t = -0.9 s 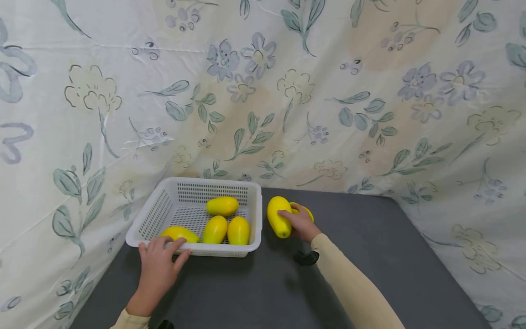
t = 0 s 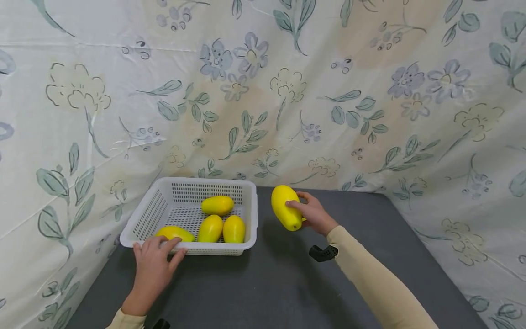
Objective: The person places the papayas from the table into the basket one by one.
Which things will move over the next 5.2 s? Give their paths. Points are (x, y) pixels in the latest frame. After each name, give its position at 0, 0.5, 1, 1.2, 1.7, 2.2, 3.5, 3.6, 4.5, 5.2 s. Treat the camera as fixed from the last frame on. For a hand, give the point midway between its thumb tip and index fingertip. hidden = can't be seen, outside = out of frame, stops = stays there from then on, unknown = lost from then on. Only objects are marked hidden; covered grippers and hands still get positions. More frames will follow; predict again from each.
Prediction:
large yellow papaya: (286, 207) (285, 208) (271, 204) (255, 203) (237, 215) (215, 224) stops
right hand: (292, 199) (291, 199) (276, 195) (260, 194) (240, 205) (245, 205) (276, 202) (283, 203) (337, 218) (335, 215)

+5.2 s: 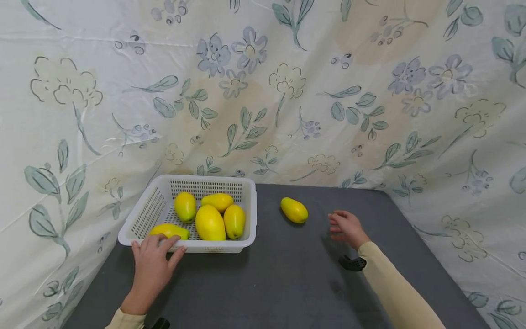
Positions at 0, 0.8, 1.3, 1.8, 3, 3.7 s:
small yellow papaya: (294, 210) (292, 209) (283, 209) (281, 208) (280, 198) (249, 194)
right hand: (335, 215) (303, 203) (288, 207) (287, 205) (286, 194) (254, 191)

